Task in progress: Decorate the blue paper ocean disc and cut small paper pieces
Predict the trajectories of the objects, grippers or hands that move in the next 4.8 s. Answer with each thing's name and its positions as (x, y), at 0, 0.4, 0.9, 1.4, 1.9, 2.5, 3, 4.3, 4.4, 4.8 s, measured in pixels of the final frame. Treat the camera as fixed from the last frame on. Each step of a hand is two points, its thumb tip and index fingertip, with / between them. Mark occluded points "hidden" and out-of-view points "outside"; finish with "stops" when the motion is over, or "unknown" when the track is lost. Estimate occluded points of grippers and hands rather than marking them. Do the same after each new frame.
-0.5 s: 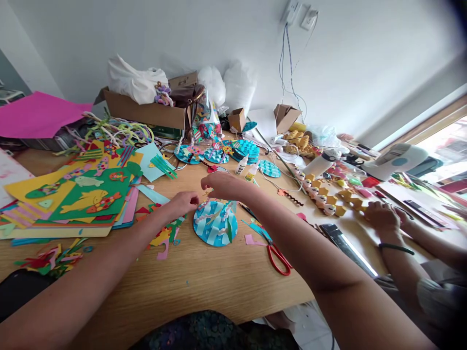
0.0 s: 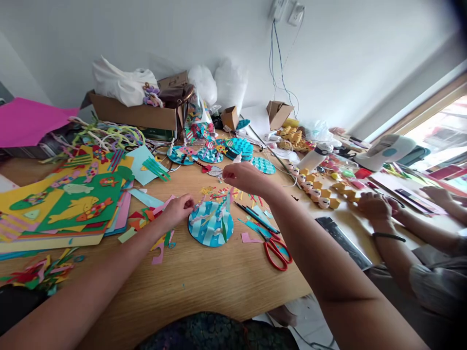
small yellow paper fish: (207, 191) (207, 193) (196, 199) (195, 201) (195, 202) hidden hidden hidden hidden hidden
left hand: (193, 210)/(193, 209) (193, 210)/(195, 208) (195, 208)/(197, 206) (197, 208)/(194, 211) stops
right hand: (227, 180)/(224, 181) (220, 190)/(210, 186) (203, 198)/(196, 199) (201, 200)/(196, 202) (202, 201)/(195, 201) (205, 197)/(199, 199) (228, 194)/(225, 195) (246, 198)/(237, 201) (251, 198)/(242, 200) (228, 197)/(218, 204)

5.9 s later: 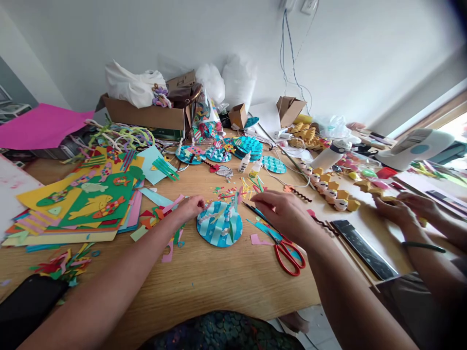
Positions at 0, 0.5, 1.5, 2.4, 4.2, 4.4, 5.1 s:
small yellow paper fish: hidden hidden (206, 198) (204, 197) hidden (199, 202) (193, 200)
left hand: (207, 207)/(206, 203) (208, 205)/(206, 200) (206, 209)/(203, 206) (206, 209)/(204, 207) (200, 212)/(203, 213) stops
right hand: (256, 202)/(248, 205) (250, 235)/(241, 240) (238, 256)/(229, 261) (243, 252)/(232, 252) (209, 198)/(206, 199) (205, 196)/(202, 198) (201, 199)/(196, 198)

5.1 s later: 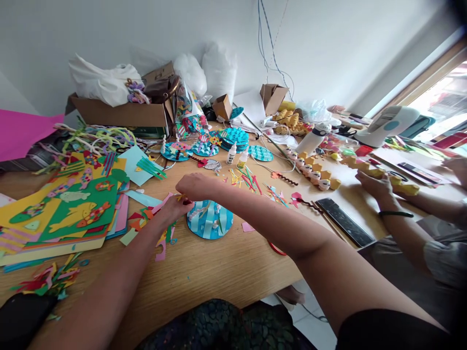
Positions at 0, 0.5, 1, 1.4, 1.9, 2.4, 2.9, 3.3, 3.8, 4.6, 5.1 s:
small yellow paper fish: (182, 197) (180, 197) (178, 197) (178, 197) (181, 197) (184, 197) (186, 197) (185, 194) (186, 189) (187, 197) (189, 196)
left hand: (193, 204)/(191, 208) (191, 204)/(193, 205) (192, 202)/(191, 203) (194, 202)/(192, 196) (194, 204)/(191, 200) (194, 205)/(192, 199) (196, 204)/(194, 199) (184, 210)/(191, 205) (186, 209)/(190, 207) (194, 202)/(193, 197) (187, 205)/(188, 207)

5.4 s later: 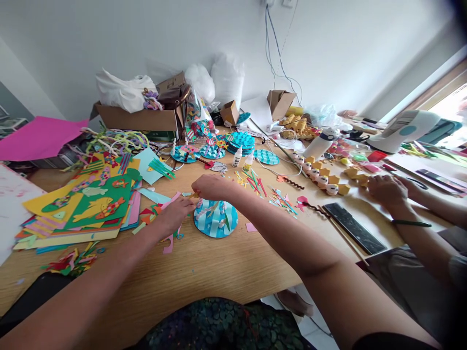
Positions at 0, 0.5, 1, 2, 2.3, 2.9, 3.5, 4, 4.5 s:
small yellow paper fish: (196, 195) (195, 196) (192, 195) (187, 193) (186, 193) (187, 194) (188, 191) (188, 191) (189, 186)
right hand: (202, 192)/(197, 194) (201, 192)/(196, 195) (201, 192)/(196, 195) (198, 190)/(193, 191) (198, 191)/(192, 192) (198, 192)/(192, 193) (244, 196)/(243, 200) (236, 217)/(237, 220) (233, 218)/(233, 218)

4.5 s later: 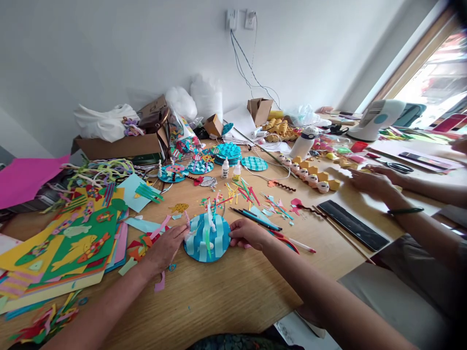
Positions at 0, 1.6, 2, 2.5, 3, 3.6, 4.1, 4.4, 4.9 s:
blue woven paper ocean disc: (207, 237) (189, 199) stops
small yellow paper fish: (179, 208) (174, 170) stops
left hand: (178, 238)/(191, 230) (171, 193)/(183, 193) (173, 192)/(183, 194) (176, 192)/(183, 196) unknown
right hand: (227, 237)/(227, 236) (204, 205)/(203, 205) (204, 209)/(204, 212) (202, 212)/(200, 214) (200, 216)/(195, 214) stops

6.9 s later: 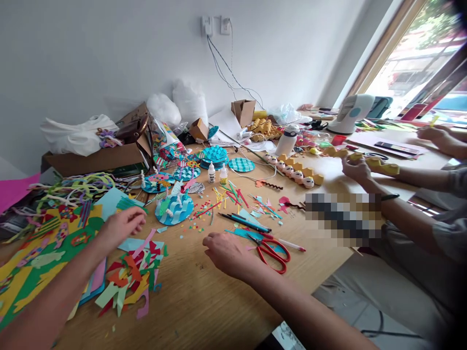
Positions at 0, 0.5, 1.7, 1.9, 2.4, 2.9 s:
left hand: (145, 216)/(146, 218) (194, 247)/(198, 245) (151, 227)/(148, 223) (153, 222)/(152, 215) (153, 214)/(152, 210) (154, 212)/(153, 205)
right hand: (208, 251)/(207, 251) (242, 267)/(239, 267) (197, 204)/(196, 203) (193, 205)/(191, 204) (190, 211)/(190, 211) (198, 209)/(195, 206)

